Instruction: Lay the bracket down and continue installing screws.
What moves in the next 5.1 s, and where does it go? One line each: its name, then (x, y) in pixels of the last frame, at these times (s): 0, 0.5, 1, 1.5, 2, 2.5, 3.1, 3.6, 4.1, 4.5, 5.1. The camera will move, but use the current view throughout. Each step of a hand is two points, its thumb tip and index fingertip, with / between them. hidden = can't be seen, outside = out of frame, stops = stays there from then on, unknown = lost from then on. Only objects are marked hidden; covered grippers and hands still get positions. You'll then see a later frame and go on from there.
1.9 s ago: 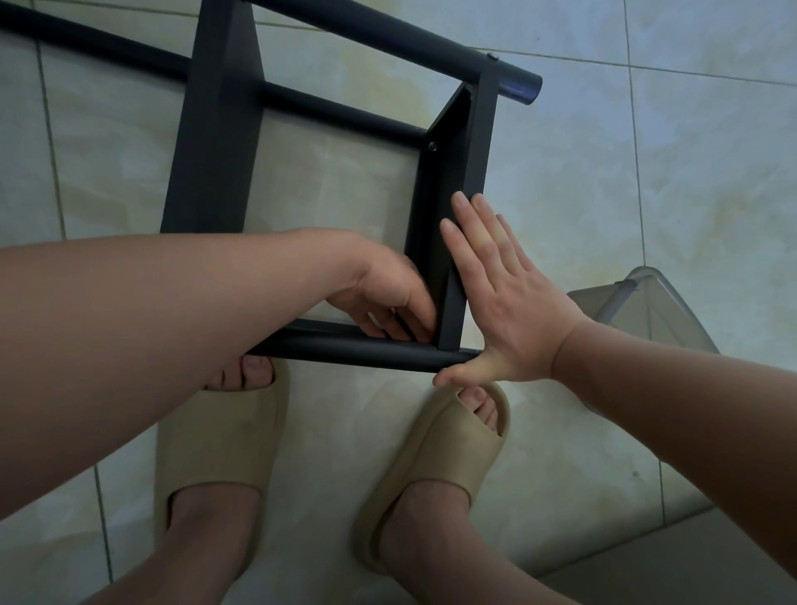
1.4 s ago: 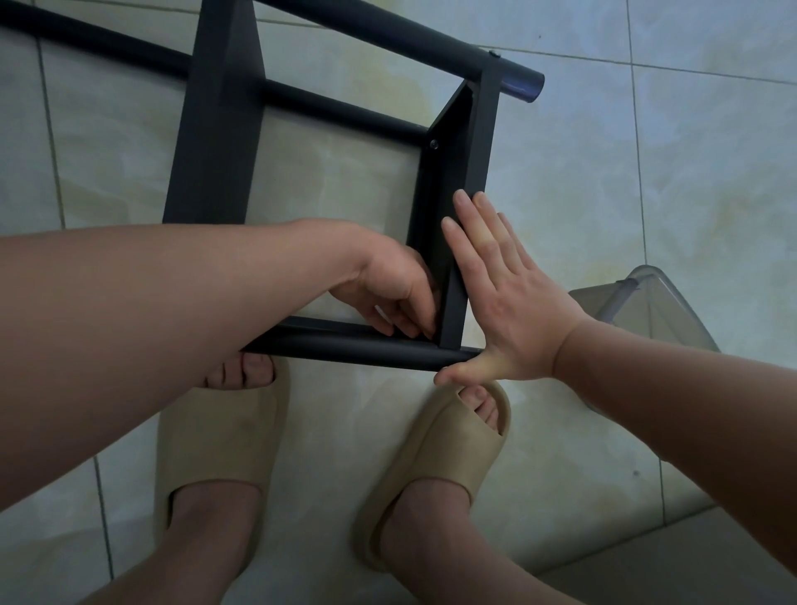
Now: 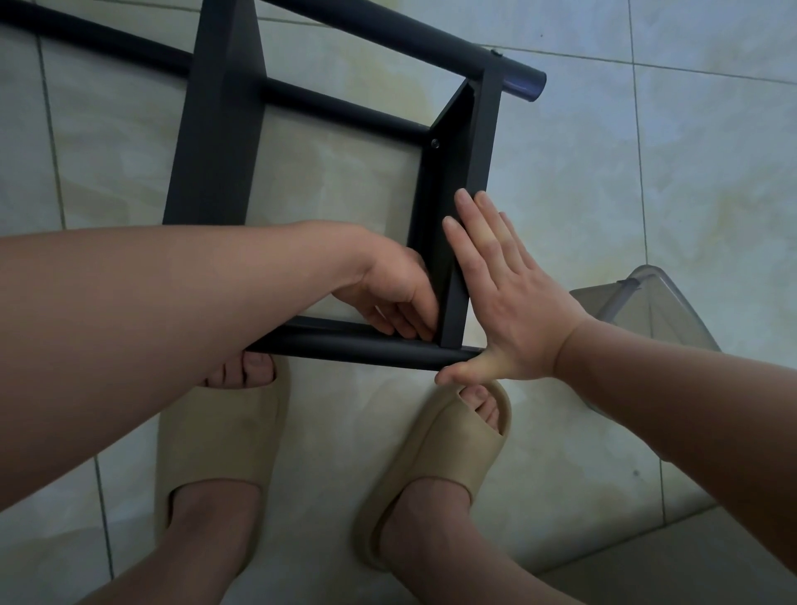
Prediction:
black metal shelf rack: (222, 141) (221, 142) (221, 142) (222, 141) (223, 140) (222, 137) (233, 144) (167, 136) (186, 204) (155, 116) (167, 88)
left hand: (432, 332)/(437, 333) (429, 329)/(439, 327) (430, 332)/(438, 332) (436, 325)/(443, 329) (431, 333)/(441, 332) (425, 328)/(441, 325) (324, 381)/(306, 331) (452, 228)/(424, 199) (440, 143)/(426, 133) outside outside
right hand: (426, 365)/(451, 215) (425, 364)/(451, 215) (425, 365)/(451, 215) (425, 365)/(452, 215) (425, 365)/(452, 216) (425, 369)/(448, 220) (448, 327)/(454, 233) (626, 382)/(664, 191) (592, 286)/(729, 67) (501, 103)/outside outside

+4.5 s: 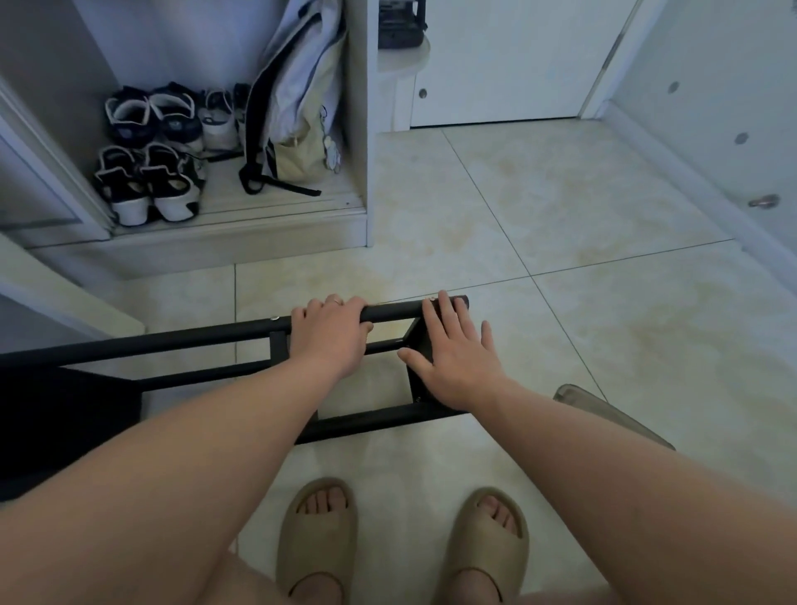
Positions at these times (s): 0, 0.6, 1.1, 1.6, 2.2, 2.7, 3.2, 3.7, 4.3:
black metal shelf rack: (281, 368) (287, 354) (287, 354) (287, 354) (287, 354) (287, 354) (300, 339) (302, 344) (303, 361)
small silver screw: hidden hidden hidden hidden hidden (631, 427) (518, 404) (448, 369) (459, 401)
left hand: (369, 317)/(364, 308) (487, 416)/(466, 346) (619, 486)/(597, 416) (565, 478)/(566, 455) (564, 475)/(558, 466) (532, 406)/(532, 408) (408, 418)/(409, 410) (358, 407)/(362, 355) (381, 432)/(370, 414)
right hand: (402, 346)/(428, 299) (551, 419)/(574, 359) (645, 479)/(658, 437) (606, 476)/(596, 472) (616, 496)/(611, 499) (632, 433)/(621, 427) (543, 404)/(522, 407) (466, 369)/(463, 368) (471, 405)/(476, 403)

